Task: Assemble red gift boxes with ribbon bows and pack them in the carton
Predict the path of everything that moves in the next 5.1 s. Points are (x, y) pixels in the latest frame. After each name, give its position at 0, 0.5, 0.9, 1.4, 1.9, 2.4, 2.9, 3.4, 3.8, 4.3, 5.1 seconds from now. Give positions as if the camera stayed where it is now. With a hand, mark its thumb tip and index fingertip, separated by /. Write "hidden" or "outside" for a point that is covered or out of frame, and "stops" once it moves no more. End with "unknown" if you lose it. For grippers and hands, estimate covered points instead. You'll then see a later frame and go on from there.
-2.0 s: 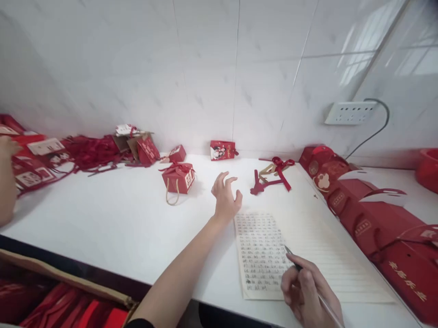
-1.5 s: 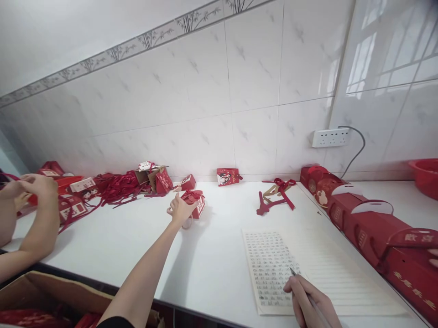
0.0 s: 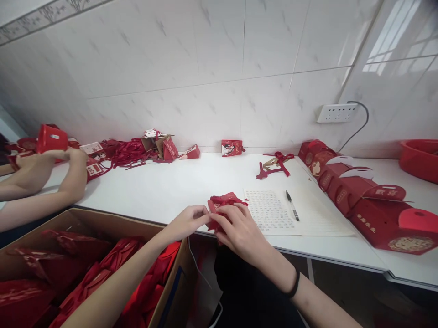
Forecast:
small red gift box with ribbon bow and gold rope handle: (223, 209) (225, 212) (227, 211) (227, 211) (227, 210) (228, 213) (227, 215) (227, 215) (229, 214) (232, 219) (232, 220)
left hand: (214, 215)/(210, 223) (216, 199)/(215, 202) (214, 200)/(212, 200) (214, 204)/(211, 204) (211, 199)/(208, 204) (209, 207)/(209, 207) (212, 217)/(216, 219) (215, 203)/(217, 203) (223, 207)/(225, 206) stops
right hand: (219, 226)/(212, 219) (223, 221)/(220, 226) (225, 221)/(222, 227) (226, 222)/(224, 227) (226, 222)/(225, 227) (231, 220)/(229, 223) (231, 219)/(230, 223) (231, 220)/(230, 223) (229, 230)/(228, 237) (246, 200)/(245, 204) (238, 190)/(235, 186)

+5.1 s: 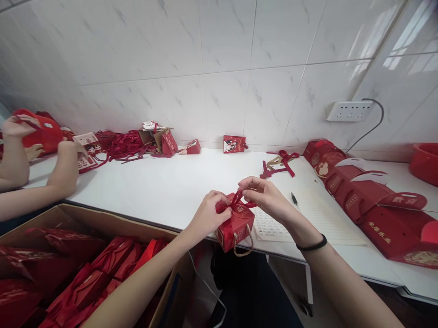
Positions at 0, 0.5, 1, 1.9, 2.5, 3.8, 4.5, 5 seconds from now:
right hand: (244, 192)/(240, 188) (247, 204)/(247, 203) (246, 204)/(251, 211) (239, 197)/(238, 197) (244, 191)/(252, 208) (253, 212)/(264, 228) (236, 245)/(238, 233) (215, 260)/(214, 257)

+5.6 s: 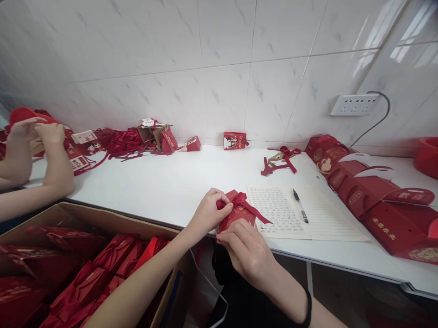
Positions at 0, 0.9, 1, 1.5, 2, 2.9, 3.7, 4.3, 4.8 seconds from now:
small red gift box with ribbon bow and gold rope handle: (236, 213) (236, 220) (236, 220) (231, 223) (235, 224) stops
left hand: (230, 204)/(230, 208) (222, 203)/(221, 206) (222, 201)/(220, 208) (221, 199)/(214, 210) (222, 201)/(216, 212) (222, 207)/(225, 213) (221, 203)/(214, 210) (220, 206)/(217, 218) (220, 195)/(221, 196)
right hand: (223, 234)/(220, 241) (236, 193)/(244, 204) (238, 192)/(246, 205) (239, 195)/(246, 204) (244, 201)/(249, 212) (246, 202)/(252, 213) (247, 202)/(253, 214) (252, 203)/(257, 215) (261, 206)/(258, 223)

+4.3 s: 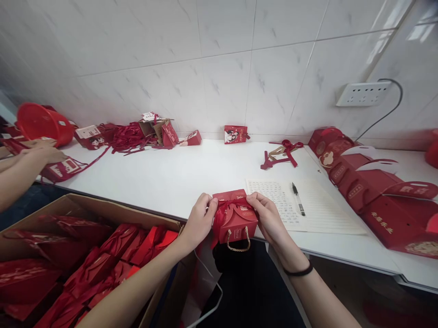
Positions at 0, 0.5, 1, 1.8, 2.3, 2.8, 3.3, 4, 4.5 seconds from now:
left hand: (216, 198)/(212, 210) (215, 187)/(216, 189) (231, 204)/(231, 207) stops
right hand: (246, 195)/(251, 207) (255, 198)/(253, 215) (248, 211)/(261, 227) (250, 210)/(262, 231) (252, 209)/(264, 230) (255, 215)/(263, 239) (247, 225)/(259, 245) (249, 225)/(258, 242) (262, 210)/(262, 195)

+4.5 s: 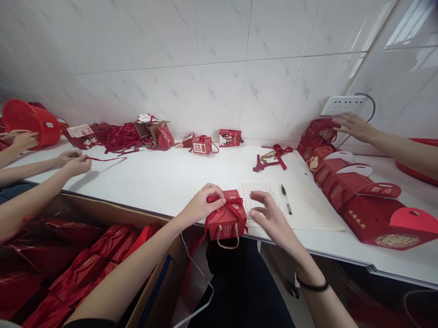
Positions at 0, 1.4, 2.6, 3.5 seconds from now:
small red gift box with ribbon bow and gold rope handle: (226, 216) (220, 193) (249, 196) (252, 203)
left hand: (225, 200)/(224, 203) (214, 228)/(229, 225) (267, 256)/(268, 268) (275, 279)/(292, 297)
right hand: (252, 208)/(253, 195) (216, 221)/(256, 161) (245, 220)/(311, 162) (249, 224)/(315, 168)

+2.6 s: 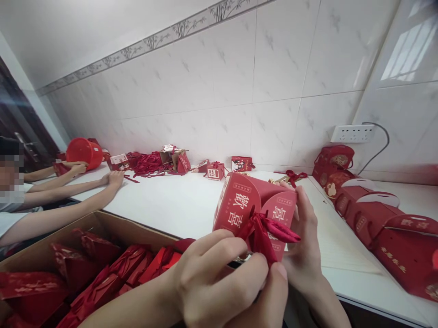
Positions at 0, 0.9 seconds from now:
left hand: (266, 265)/(269, 279) (273, 285)/(288, 304)

